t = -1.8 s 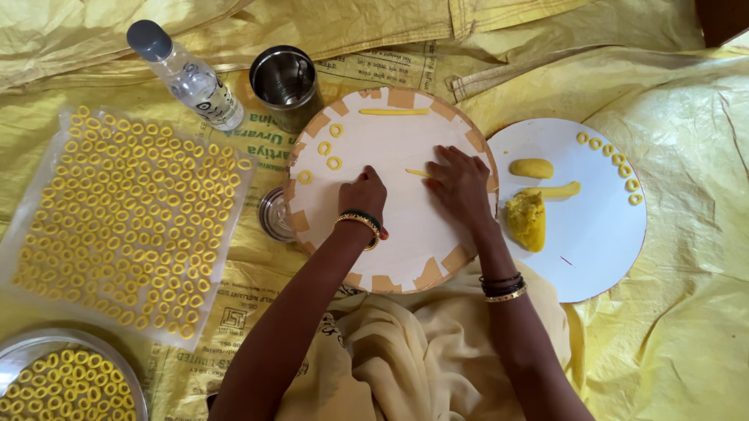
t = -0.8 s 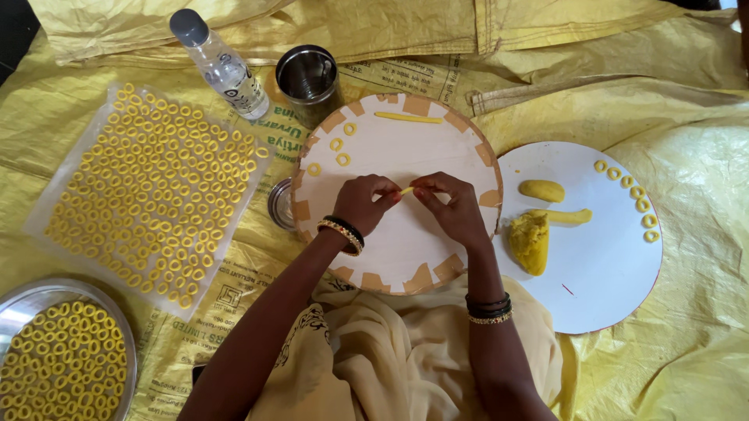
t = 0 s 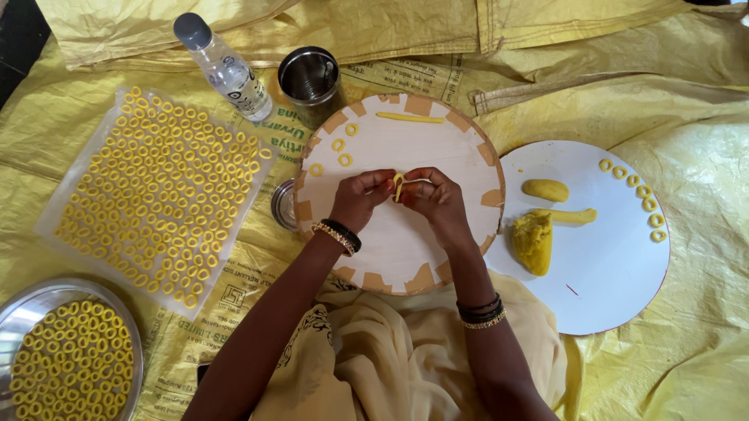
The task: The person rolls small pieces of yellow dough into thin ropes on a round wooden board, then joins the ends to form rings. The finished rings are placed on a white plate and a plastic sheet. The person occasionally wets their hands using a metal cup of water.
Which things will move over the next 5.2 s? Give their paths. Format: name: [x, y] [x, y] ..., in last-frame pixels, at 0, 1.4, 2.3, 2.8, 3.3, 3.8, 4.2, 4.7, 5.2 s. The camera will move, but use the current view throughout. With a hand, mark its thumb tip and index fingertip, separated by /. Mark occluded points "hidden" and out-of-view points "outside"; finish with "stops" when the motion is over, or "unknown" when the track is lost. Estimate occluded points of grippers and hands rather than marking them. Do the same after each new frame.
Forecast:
yellow dough strip shaped into a ring: [398, 185] [322, 179] [290, 180] [273, 174] [287, 187] [272, 193] [268, 195] [267, 199] [265, 203]
left hand: [391, 185]/[394, 175] [321, 189]/[324, 179] [290, 190]/[294, 178] [274, 188]/[277, 173] [280, 196]/[288, 185] [274, 203]/[279, 191] [267, 196]/[274, 189] [268, 202]/[274, 194] [266, 210]/[271, 202]
right hand: [405, 196]/[405, 179] [339, 192]/[340, 180] [312, 193]/[311, 186] [295, 189]/[294, 182] [291, 193]/[290, 175] [279, 197]/[278, 191] [277, 194]/[275, 186] [268, 198]/[267, 191] [266, 209]/[263, 196]

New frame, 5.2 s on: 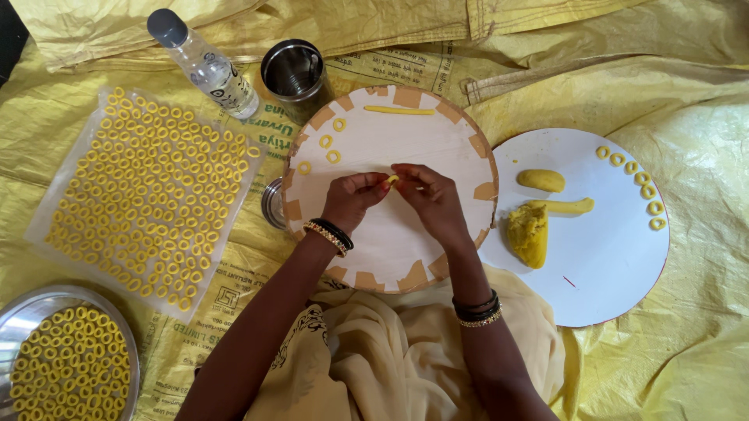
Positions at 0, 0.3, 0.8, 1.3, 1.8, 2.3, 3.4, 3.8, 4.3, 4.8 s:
yellow dough strip shaped into a ring: [392, 179] [391, 183] [364, 175] [309, 162] [231, 255] stops
yellow dough ring: [325, 141] [325, 141] [325, 141] [325, 141] [325, 141] [146, 355] outside outside stops
left hand: [385, 189]/[386, 180] [385, 192]/[386, 185] [361, 174]/[361, 173] [314, 164]/[307, 158] [225, 254]/[224, 250] [203, 292]/[197, 289] outside outside outside outside
right hand: [401, 184]/[395, 170] [398, 189]/[392, 178] [436, 200]/[429, 188] [387, 231]/[382, 221] [308, 314]/[305, 305] [292, 365]/[285, 352] outside outside outside outside

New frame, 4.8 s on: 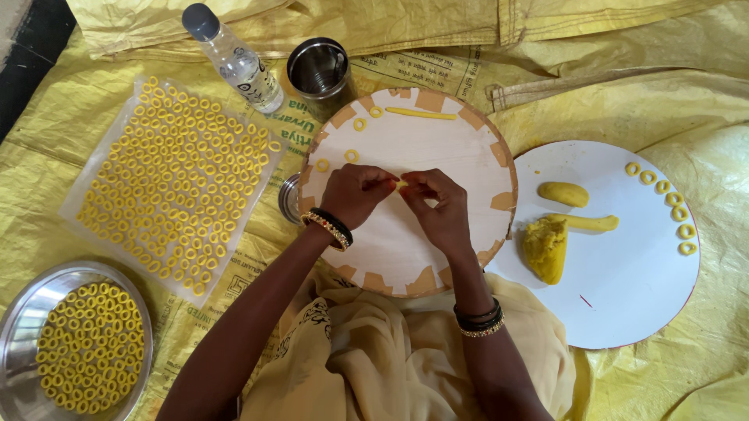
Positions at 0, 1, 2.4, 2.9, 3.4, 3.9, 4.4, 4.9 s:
yellow dough ring: [400, 184] [393, 188] [389, 198] [387, 200] [385, 198] [385, 188] [394, 185] [409, 180]
left hand: [390, 183]/[390, 182] [389, 197]/[382, 189] [383, 195]/[387, 197] [382, 193]/[382, 200] [379, 202]/[381, 200] [376, 187]/[381, 188] [390, 183]/[391, 188] [408, 184]/[405, 177]
right hand: [403, 189]/[406, 176] [399, 195]/[402, 186] [399, 202]/[398, 190] [396, 202]/[392, 192] [397, 200]/[393, 191] [396, 192]/[392, 184] [401, 192]/[397, 181] [419, 186]/[415, 176]

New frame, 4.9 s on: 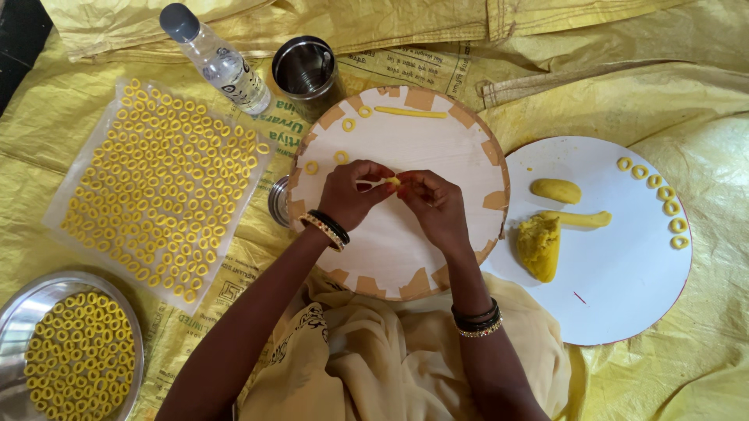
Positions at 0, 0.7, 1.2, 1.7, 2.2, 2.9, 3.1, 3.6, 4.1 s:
yellow dough ring: [393, 181] [395, 185] [452, 173] [624, 157] [593, 112] [591, 128] stops
left hand: [391, 187]/[388, 178] [386, 179]/[388, 176] [436, 169]/[432, 153] [478, 190]/[478, 123] [426, 146]/[433, 86] [431, 143]/[432, 80] [437, 146]/[438, 83] [434, 149]/[439, 85] [422, 179]/[420, 121]
right hand: [403, 190]/[398, 177] [404, 187]/[400, 177] [472, 170]/[471, 161] [644, 151]/[649, 143] [597, 87]/[600, 84] [590, 114]/[591, 102] [601, 115]/[606, 97] [603, 115]/[608, 100] [436, 128]/[437, 119]

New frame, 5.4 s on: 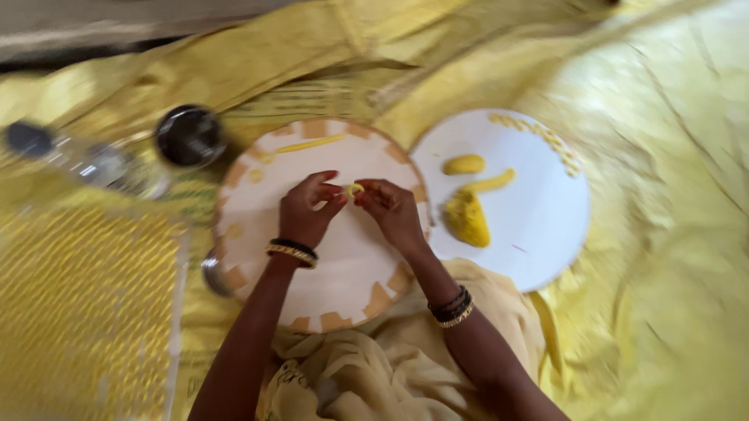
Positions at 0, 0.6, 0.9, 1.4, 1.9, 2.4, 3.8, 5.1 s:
yellow dough ring: [352, 191] [553, 184] [552, 184] [565, 173] stops
yellow dough ring: [256, 175] [256, 175] [256, 175] [256, 175] [256, 175] [254, 157] [466, 106] [464, 107]
left hand: [344, 202]/[336, 178] [344, 254]/[329, 176] unknown
right hand: [362, 197]/[358, 186] [556, 179]/[563, 176] [554, 174]/[561, 171] [510, 165]/[519, 154] [394, 164]/[397, 150] [402, 151]/[405, 135] [467, 92]/[475, 86] [359, 177]/[359, 164]

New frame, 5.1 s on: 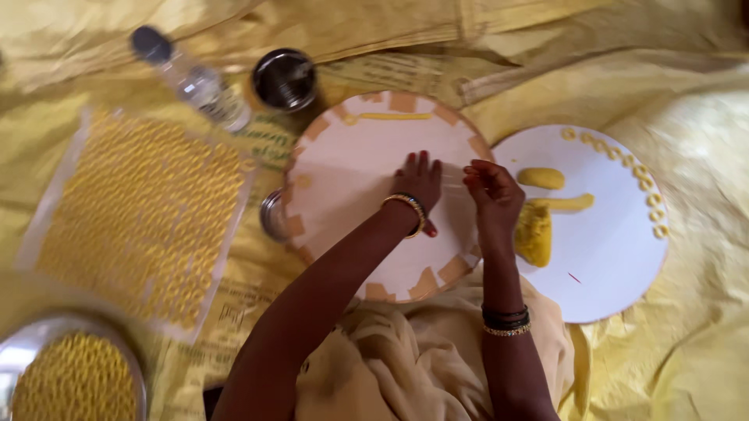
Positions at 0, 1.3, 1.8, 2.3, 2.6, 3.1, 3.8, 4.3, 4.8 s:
yellow dough ring: [303, 181] [384, 178] [445, 173] [449, 165] [445, 166] [442, 159] [563, 171] [638, 266] [648, 256]
left hand: [428, 239]/[435, 162] [383, 179]/[379, 174] [445, 173]/[445, 165] [452, 165]/[450, 164] [446, 160]/[443, 163] [439, 152]/[439, 159] [422, 234]/[415, 159] [393, 250]/[388, 172] [400, 248]/[394, 168]
right hand: [470, 176]/[474, 164] [427, 190]/[425, 179] [459, 179]/[456, 173] [460, 170]/[458, 161] [462, 167]/[458, 154] [464, 161]/[462, 147] [568, 172]/[573, 168] [647, 263]/[652, 264] [660, 247]/[682, 243]

